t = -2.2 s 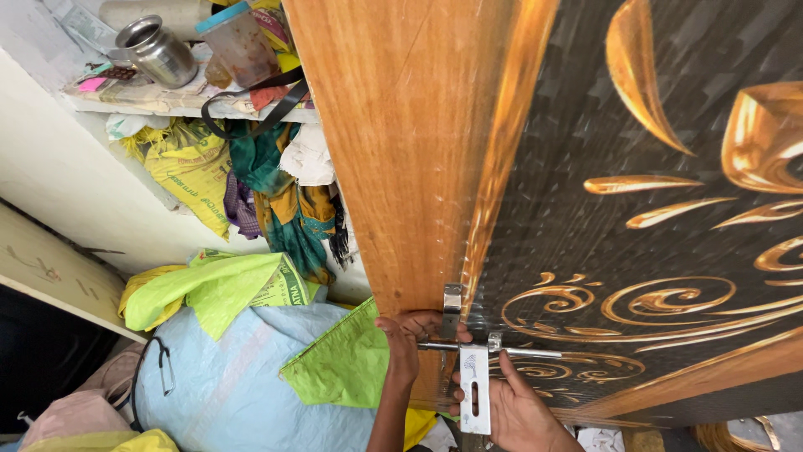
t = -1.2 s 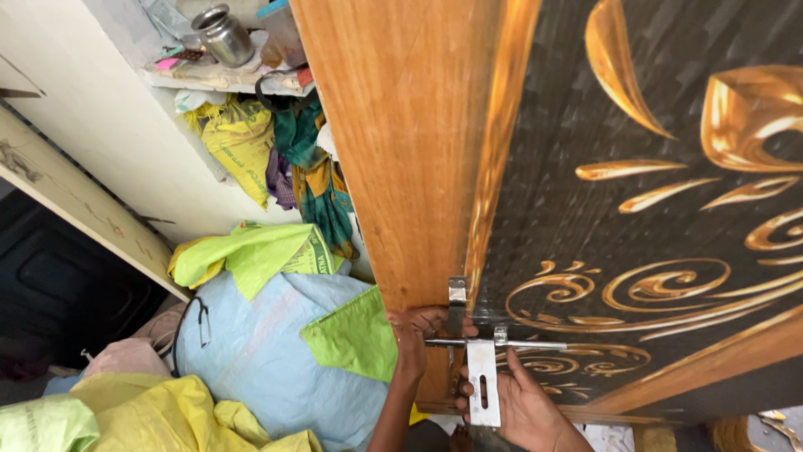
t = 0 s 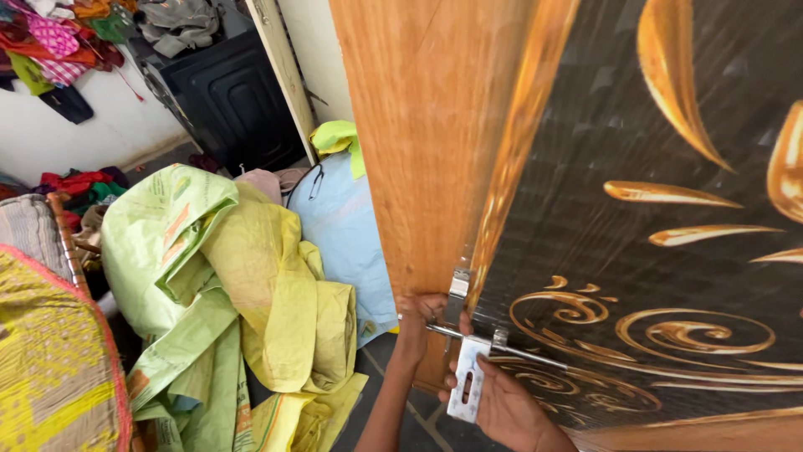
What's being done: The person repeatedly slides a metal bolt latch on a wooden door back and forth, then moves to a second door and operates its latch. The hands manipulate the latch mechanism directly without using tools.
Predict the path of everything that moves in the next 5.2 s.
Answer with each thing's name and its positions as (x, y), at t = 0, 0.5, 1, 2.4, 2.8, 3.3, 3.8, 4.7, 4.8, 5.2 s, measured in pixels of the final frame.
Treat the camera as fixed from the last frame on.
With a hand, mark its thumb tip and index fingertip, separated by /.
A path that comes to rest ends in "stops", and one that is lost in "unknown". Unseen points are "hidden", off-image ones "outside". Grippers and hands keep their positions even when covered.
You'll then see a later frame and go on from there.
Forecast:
wooden door with gold swirls on black panel: (565, 213) (552, 252) (536, 245) (516, 377) outside outside outside outside outside outside
steel sliding bolt with slotted hasp: (473, 352) (471, 407) outside outside outside outside outside outside outside outside
left hand: (399, 295)/(460, 312) (436, 342)/(457, 359) (419, 401)/(450, 411) outside outside outside outside outside outside outside
right hand: (483, 355)/(454, 363) (488, 397)/(451, 413) (475, 436)/(448, 422) outside outside outside outside outside outside outside

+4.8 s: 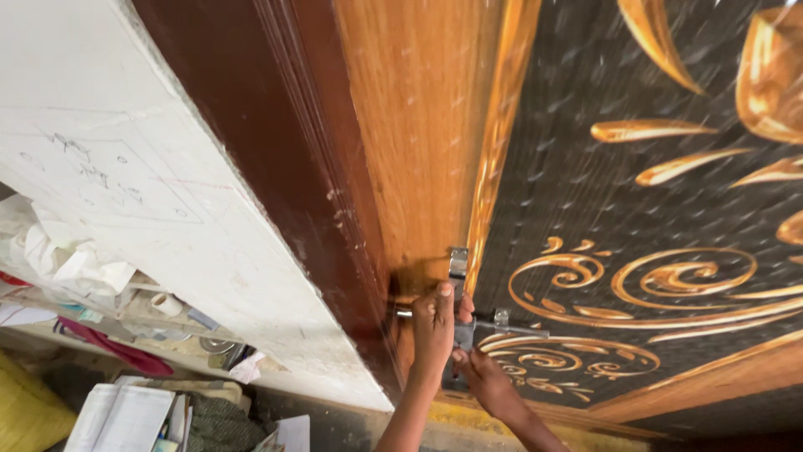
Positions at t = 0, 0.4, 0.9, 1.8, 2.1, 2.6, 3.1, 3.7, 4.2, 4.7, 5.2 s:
wooden door with gold swirls on black panel: (577, 213) (571, 201) (564, 198) outside outside outside hidden hidden hidden hidden hidden
steel sliding bolt with slotted hasp: (464, 334) (464, 325) (462, 326) (599, 377) hidden hidden hidden hidden hidden hidden hidden
left hand: (445, 281)/(465, 305) (443, 283)/(464, 306) (440, 293)/(462, 300) outside outside unknown
right hand: (456, 349)/(460, 363) (452, 348)/(456, 354) (456, 356)/(465, 342) outside unknown

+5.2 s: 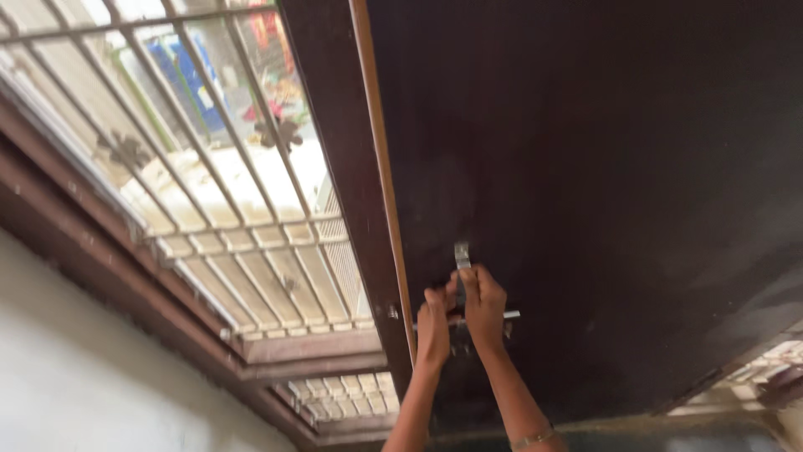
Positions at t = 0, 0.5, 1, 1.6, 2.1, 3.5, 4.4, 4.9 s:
dark brown door with light wood inlay: (590, 213) (599, 250) outside outside outside outside outside outside
left hand: (430, 290)/(454, 281) (479, 396)/(485, 373) outside outside outside outside outside outside
right hand: (465, 264)/(455, 273) (505, 358)/(495, 360) outside unknown

